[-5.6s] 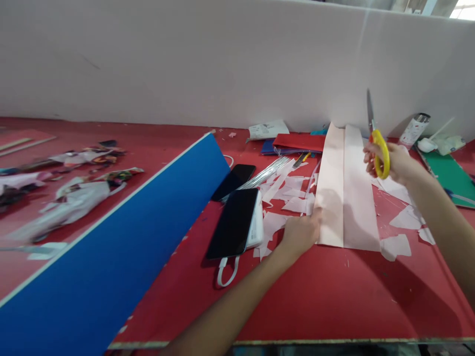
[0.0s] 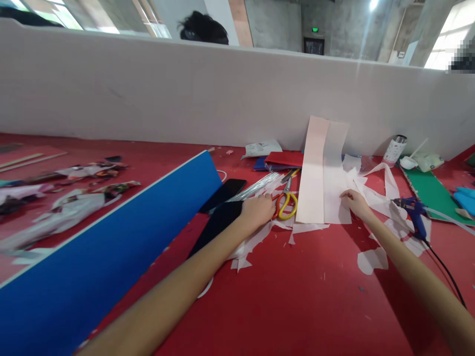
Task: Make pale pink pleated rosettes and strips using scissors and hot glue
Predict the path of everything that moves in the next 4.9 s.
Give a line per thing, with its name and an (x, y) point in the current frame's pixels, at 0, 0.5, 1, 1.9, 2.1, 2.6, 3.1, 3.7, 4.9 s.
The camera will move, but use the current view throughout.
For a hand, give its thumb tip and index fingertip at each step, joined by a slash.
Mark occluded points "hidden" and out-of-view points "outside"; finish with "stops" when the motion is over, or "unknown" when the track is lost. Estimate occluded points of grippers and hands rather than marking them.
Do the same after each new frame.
scissors with yellow and red handles: (286, 200) (288, 199) (287, 197) (321, 257) (321, 264) (326, 250) (327, 248) (328, 250) (331, 249)
left hand: (273, 206)/(272, 203) (291, 207)/(284, 209) (290, 210)/(281, 221) (325, 269)/(334, 272) (324, 275)/(334, 279) (333, 259)/(338, 268) (334, 258)/(335, 264) (337, 262)/(338, 264) (341, 263)/(341, 259)
right hand: (347, 199)/(340, 198) (346, 211)/(339, 214) (348, 210)/(341, 213) (351, 209)/(345, 214) (352, 208)/(346, 214) (354, 206)/(349, 210) (356, 205)/(350, 209) (357, 205)/(351, 208) (360, 205)/(353, 209)

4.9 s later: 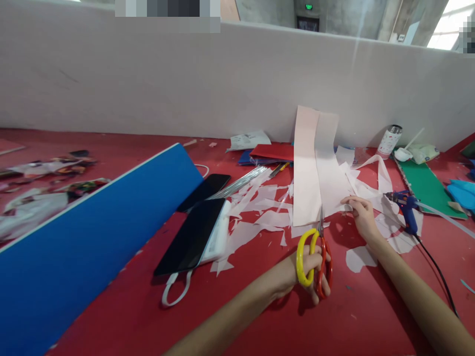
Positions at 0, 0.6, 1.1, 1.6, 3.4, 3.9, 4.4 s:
scissors with yellow and red handles: (315, 252) (317, 253) (318, 248) (319, 246) (322, 240) stops
left hand: (326, 265)/(328, 260) (328, 266)/(329, 262) (330, 260)/(330, 256) (330, 256)/(330, 251) (329, 250)/(333, 244) (335, 246)/(333, 243) (341, 242)/(336, 247)

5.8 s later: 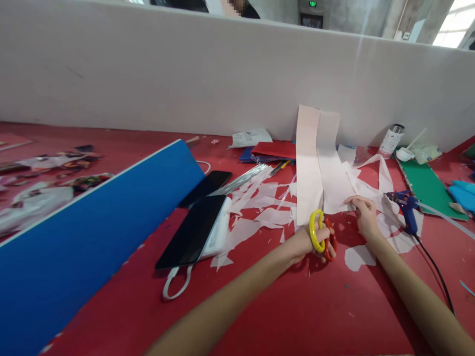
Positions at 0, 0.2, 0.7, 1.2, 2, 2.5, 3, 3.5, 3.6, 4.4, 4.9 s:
scissors with yellow and red handles: (322, 230) (323, 230) (321, 224) (321, 223) (320, 219) (319, 214) (319, 214) (320, 212) (319, 212) (317, 213) (317, 206)
left hand: (335, 233)/(333, 233) (336, 232)/(334, 233) (335, 229)/(332, 228) (336, 227)/(332, 231) (329, 228)/(331, 228) (328, 222)/(328, 222) (330, 219)/(329, 224) (328, 221)/(329, 224) (327, 222)/(329, 224) (323, 224)/(325, 229) (324, 217)/(321, 217)

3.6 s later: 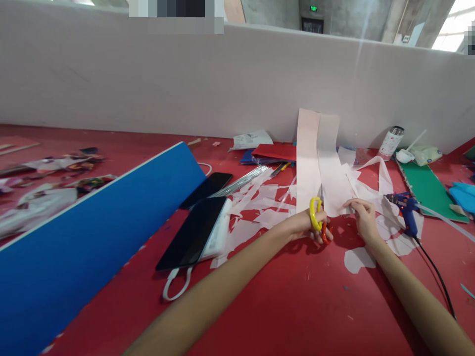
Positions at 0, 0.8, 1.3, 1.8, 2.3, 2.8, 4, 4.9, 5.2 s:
scissors with yellow and red handles: (318, 214) (316, 215) (316, 208) (315, 208) (315, 208) (316, 208) (314, 200) (313, 199) (314, 196)
left hand: (326, 224)/(328, 226) (323, 226)/(324, 231) (323, 218)/(321, 219) (323, 216)/(321, 220) (324, 216)/(322, 221) (322, 217)/(321, 221) (320, 208)/(321, 213) (320, 207)/(320, 212) (321, 204)/(322, 208)

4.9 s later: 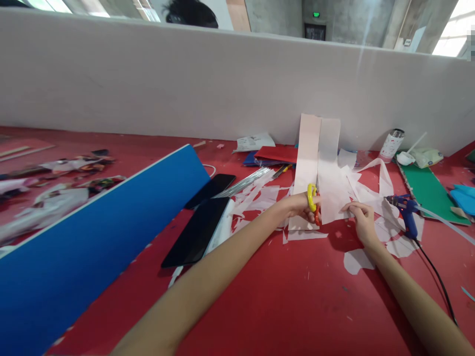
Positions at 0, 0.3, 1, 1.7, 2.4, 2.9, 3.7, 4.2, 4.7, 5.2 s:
scissors with yellow and red handles: (314, 200) (315, 197) (315, 196) (315, 193) (315, 190) (315, 187) (315, 183) (315, 183) (315, 179) (313, 179)
left hand: (320, 208)/(320, 213) (321, 205)/(322, 209) (322, 203)/(320, 205) (322, 198)/(322, 201) (322, 195)/(320, 196) (325, 193)/(320, 194) (326, 189)/(323, 192) (326, 189)/(323, 193) (323, 184)/(321, 190) (324, 183)/(322, 187)

